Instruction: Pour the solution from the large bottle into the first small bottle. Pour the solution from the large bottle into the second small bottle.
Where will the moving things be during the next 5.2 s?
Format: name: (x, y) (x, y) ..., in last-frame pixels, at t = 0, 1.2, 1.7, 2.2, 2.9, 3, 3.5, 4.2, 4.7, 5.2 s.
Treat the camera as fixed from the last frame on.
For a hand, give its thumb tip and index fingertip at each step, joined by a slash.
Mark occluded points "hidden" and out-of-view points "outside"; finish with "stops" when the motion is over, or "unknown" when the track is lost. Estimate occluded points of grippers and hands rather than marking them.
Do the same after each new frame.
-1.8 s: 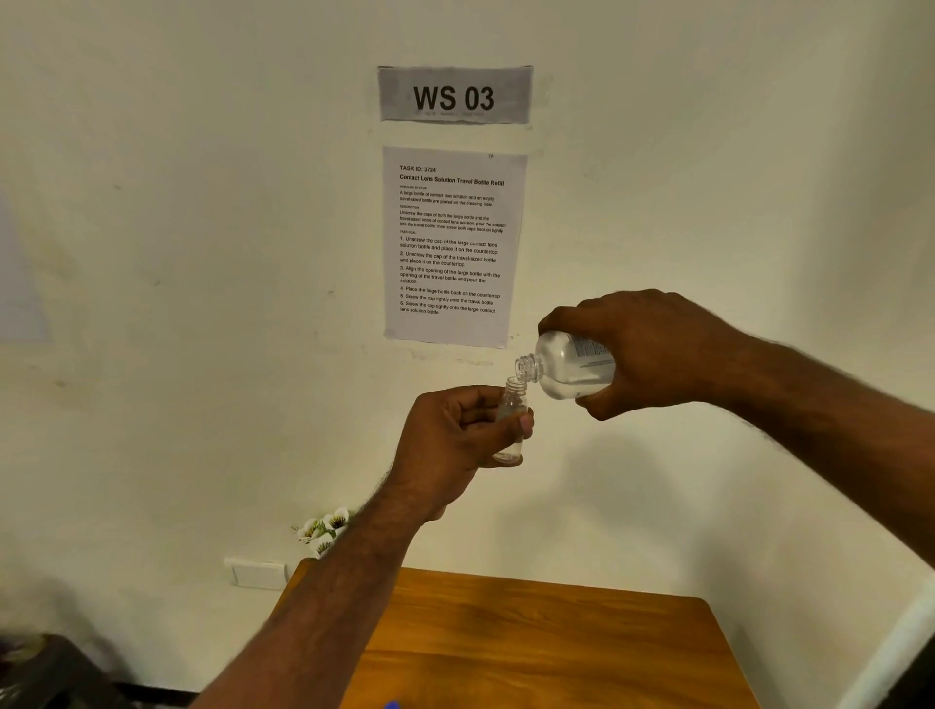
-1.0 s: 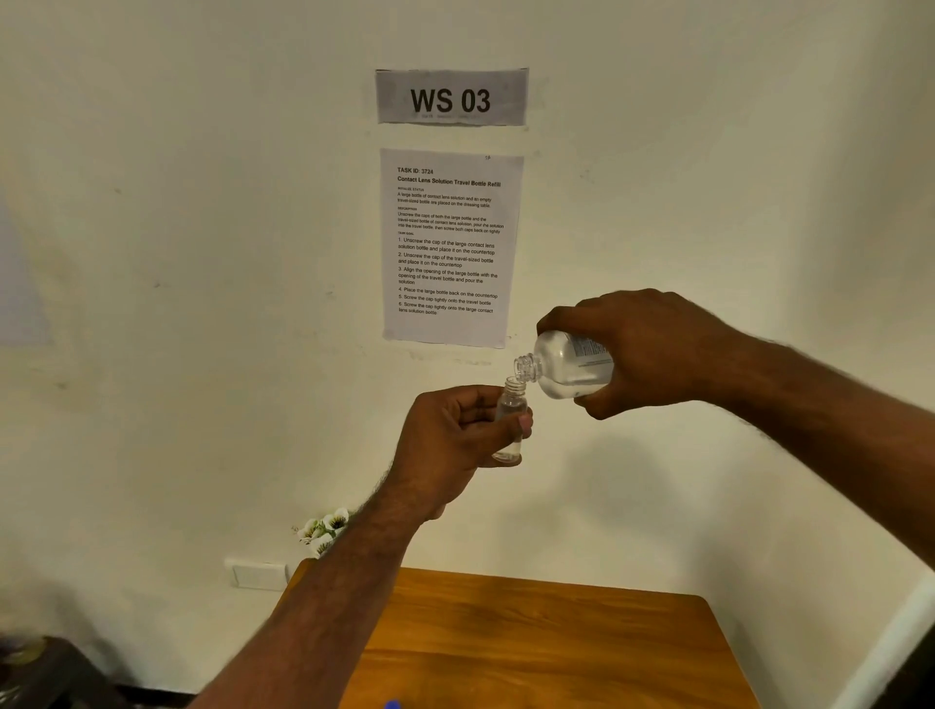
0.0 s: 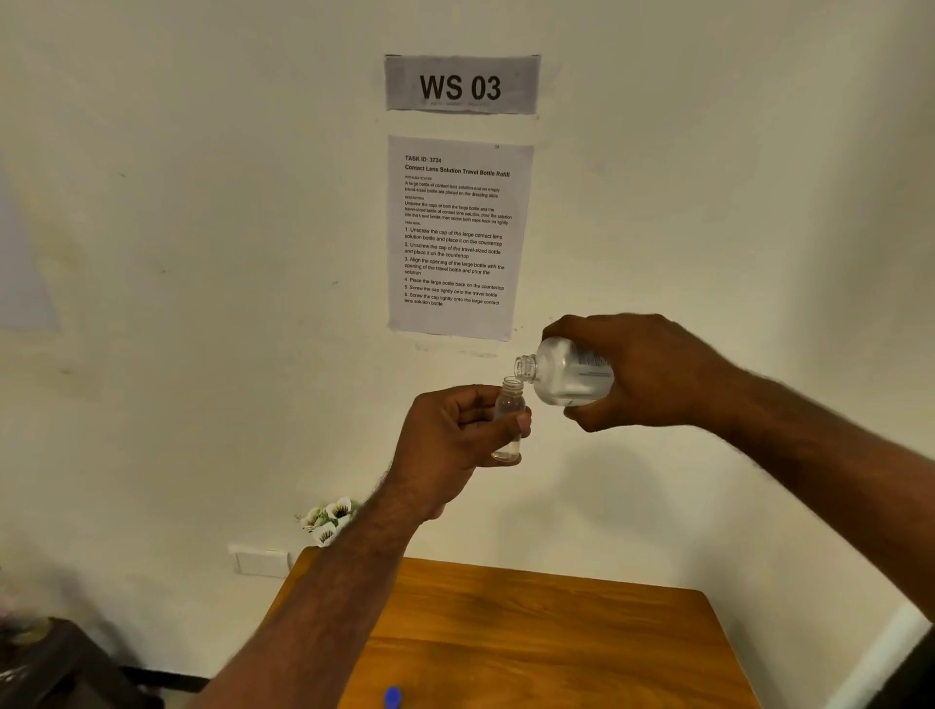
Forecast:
large clear solution bottle: (571, 371) (546, 683) (554, 699) outside (643, 671) (636, 624) (617, 430) (603, 419) (586, 412) (581, 410)
small clear travel bottle: (508, 422) outside outside outside stops
small clear travel bottle: hidden outside outside outside (529, 662) (535, 614) (544, 457) (537, 458) (524, 456) (520, 457)
left hand: (520, 418)/(520, 401) outside outside outside (538, 679)/(532, 652) (548, 626)/(541, 596) (559, 469)/(552, 445) (552, 467)/(548, 444) (538, 459)/(536, 438) (533, 459)/(534, 438)
right hand: (573, 414)/(547, 343) (516, 698)/(554, 633) outside/(567, 656) outside/(604, 673) (603, 683)/(641, 620) (597, 637)/(632, 575) (581, 474)/(605, 400) (590, 465)/(582, 379) (577, 458)/(560, 375) (581, 456)/(554, 376)

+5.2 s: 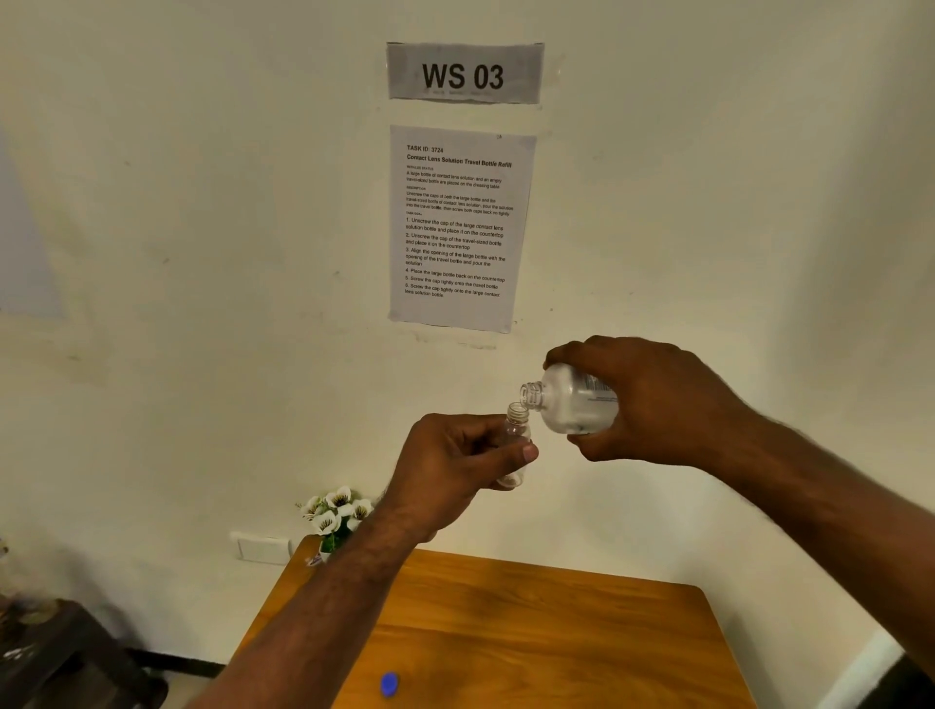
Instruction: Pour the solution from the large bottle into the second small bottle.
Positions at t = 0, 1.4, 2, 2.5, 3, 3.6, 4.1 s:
right hand: (575, 444)/(549, 365) (581, 432)/(541, 355) (584, 430)/(542, 355) (581, 430)/(540, 355) (578, 431)/(536, 356) stops

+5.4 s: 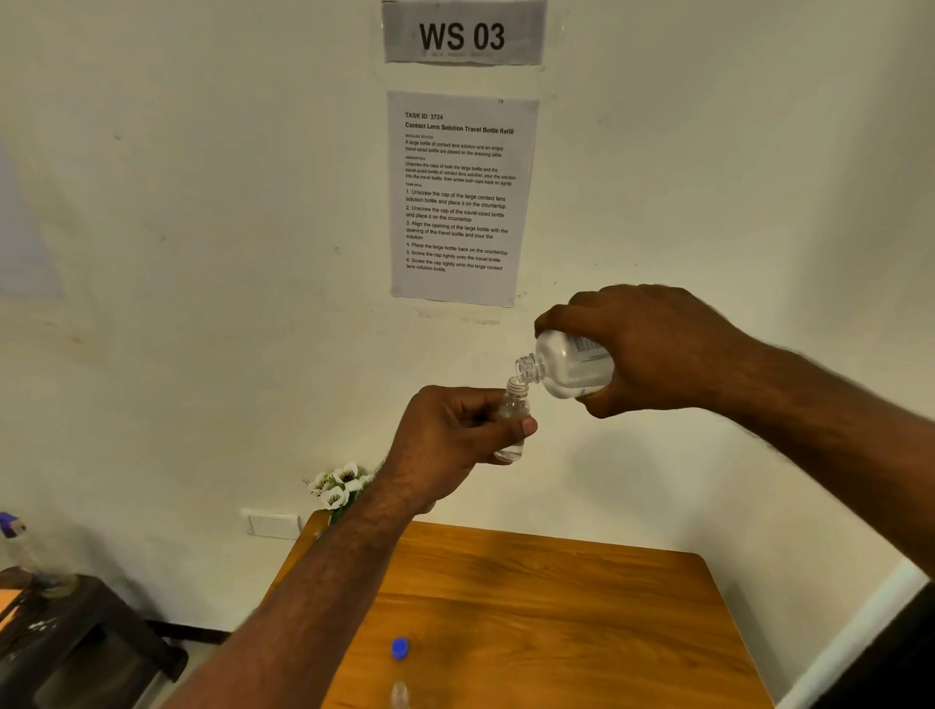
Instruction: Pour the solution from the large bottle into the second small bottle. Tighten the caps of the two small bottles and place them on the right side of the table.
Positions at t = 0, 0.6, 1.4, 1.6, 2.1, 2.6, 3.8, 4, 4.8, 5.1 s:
large clear solution bottle: (573, 364) (574, 364) (572, 365) (572, 365) (575, 368) (580, 455) (610, 650) (601, 645) (391, 563) (363, 575)
small clear travel bottle: (513, 420) (514, 420) (513, 419) (513, 420) (514, 420) (519, 476) outside stops
left hand: (526, 420)/(524, 398) (527, 422)/(525, 398) (525, 421)/(522, 401) (525, 421)/(523, 402) (526, 420)/(526, 400) (530, 483)/(528, 464) outside/(507, 705) outside/(503, 703) (381, 681)/(364, 635) (349, 684)/(340, 639)
right hand: (582, 400)/(538, 327) (582, 401)/(538, 325) (581, 402)/(537, 328) (579, 402)/(538, 328) (578, 410)/(543, 335) (552, 496)/(564, 423) (594, 687)/(602, 615) (587, 683)/(593, 609) (376, 594)/(395, 545) (353, 604)/(372, 556)

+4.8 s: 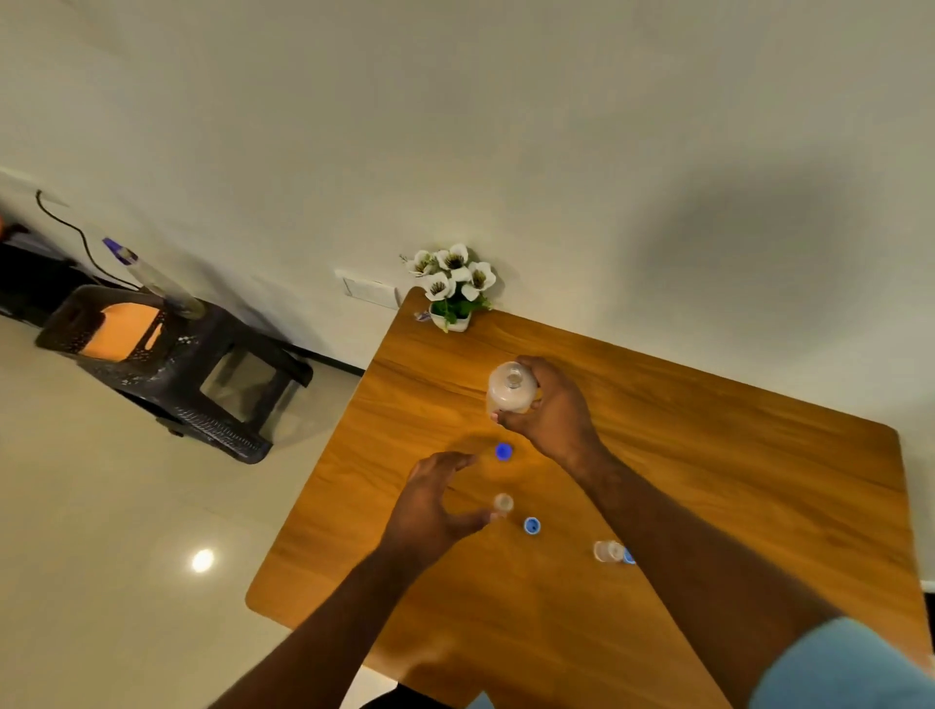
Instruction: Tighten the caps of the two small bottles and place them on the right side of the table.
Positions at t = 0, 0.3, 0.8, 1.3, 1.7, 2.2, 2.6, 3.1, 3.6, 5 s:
large clear solution bottle: (511, 390) (475, 386) stops
small clear travel bottle: (503, 504) (503, 504) (503, 504) (503, 504) (503, 506) (558, 433) (780, 293) outside hidden hidden
small light blue cap: (532, 525) (532, 525) (532, 525) (532, 525) (529, 529) (605, 463) outside hidden hidden hidden
left hand: (496, 515)/(476, 457) (458, 497)/(448, 447) (472, 495)/(465, 445) (504, 523)/(510, 475) (506, 517)/(513, 492) (562, 453)/(568, 429) (790, 315)/(800, 291) unknown
right hand: (492, 420)/(516, 365) (461, 411)/(483, 362) (462, 408)/(497, 355) (539, 517)/(544, 498) (529, 527)/(534, 513) (594, 479)/(595, 454) (918, 296)/outside unknown

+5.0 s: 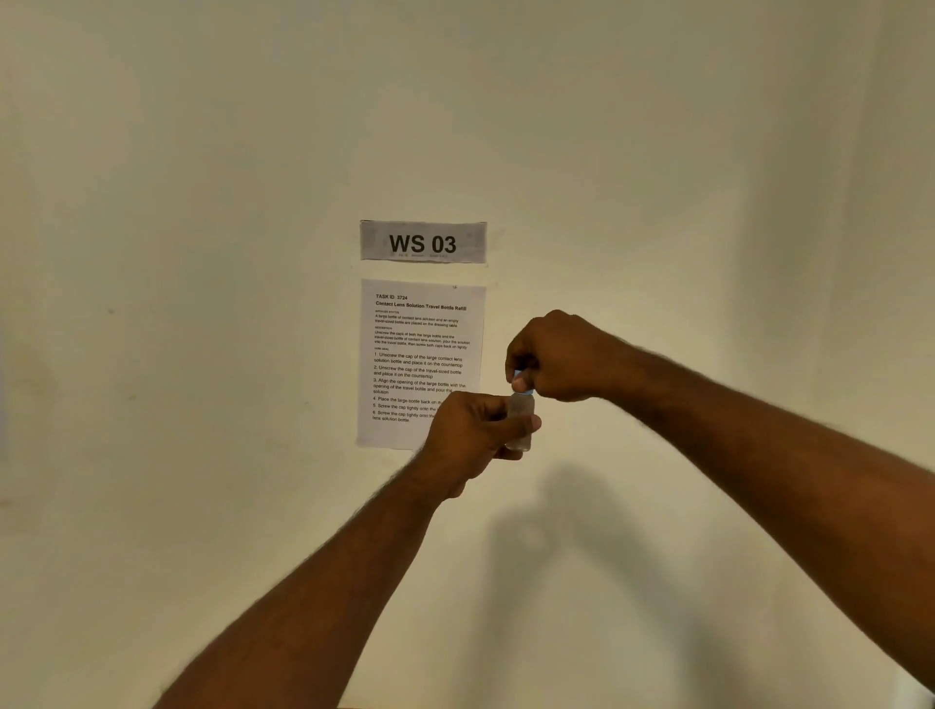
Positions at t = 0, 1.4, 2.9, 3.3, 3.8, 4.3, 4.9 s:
small clear travel bottle: (519, 422) outside outside stops
small clear travel bottle: outside outside outside outside (458, 671) (458, 462) (487, 415)
small light blue cap: (522, 383) (638, 697) outside stops
small light blue cap: outside outside outside outside (503, 654) (478, 415) (489, 382)
left hand: (533, 418)/(530, 420) outside/(540, 693) outside outside (466, 679)/(467, 656) (466, 465)/(461, 448) (494, 412)/(490, 406)
right hand: (519, 382)/(514, 378) (630, 705)/(636, 698) outside outside (496, 668)/(506, 638) (480, 420)/(470, 408) (478, 374)/(491, 370)

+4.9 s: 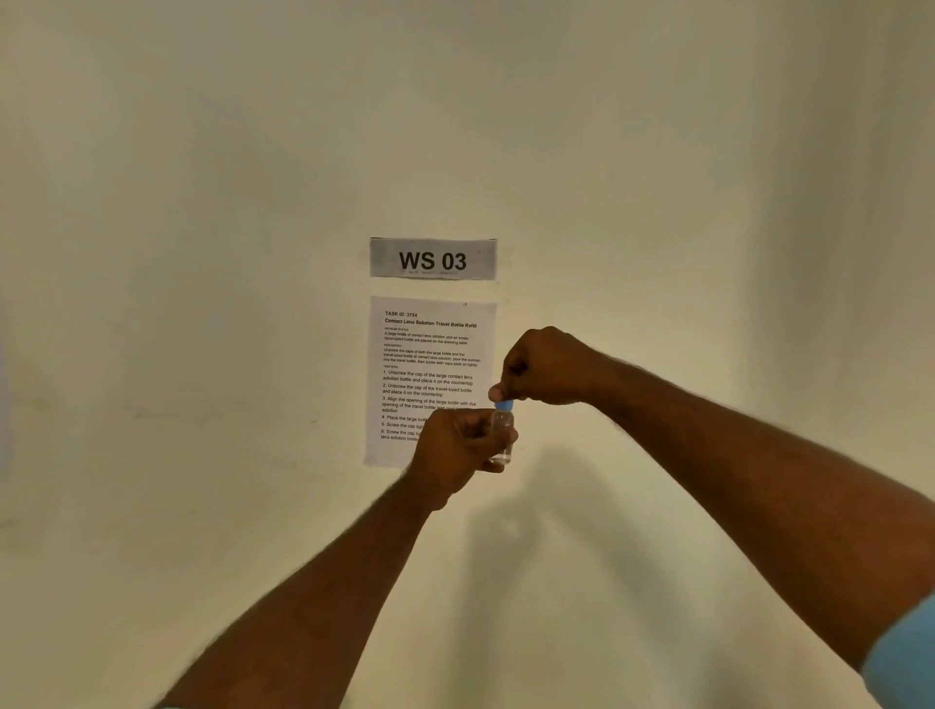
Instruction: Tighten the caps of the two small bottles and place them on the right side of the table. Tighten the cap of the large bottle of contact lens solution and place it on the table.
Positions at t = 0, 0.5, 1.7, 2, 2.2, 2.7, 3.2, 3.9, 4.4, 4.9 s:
small clear travel bottle: (501, 437) (503, 440) (490, 471) (517, 551) (549, 622) outside outside stops
small light blue cap: (504, 403) (507, 405) (491, 437) (516, 516) (551, 594) outside outside stops
left hand: (509, 434)/(504, 428) (511, 435)/(500, 431) (505, 464)/(498, 460) (520, 548)/(528, 543) (556, 638)/(547, 609) outside/(527, 700) outside outside outside outside
right hand: (493, 395)/(505, 391) (489, 395)/(511, 391) (496, 428)/(494, 425) (510, 534)/(524, 532) (539, 611)/(552, 604) outside outside outside outside outside

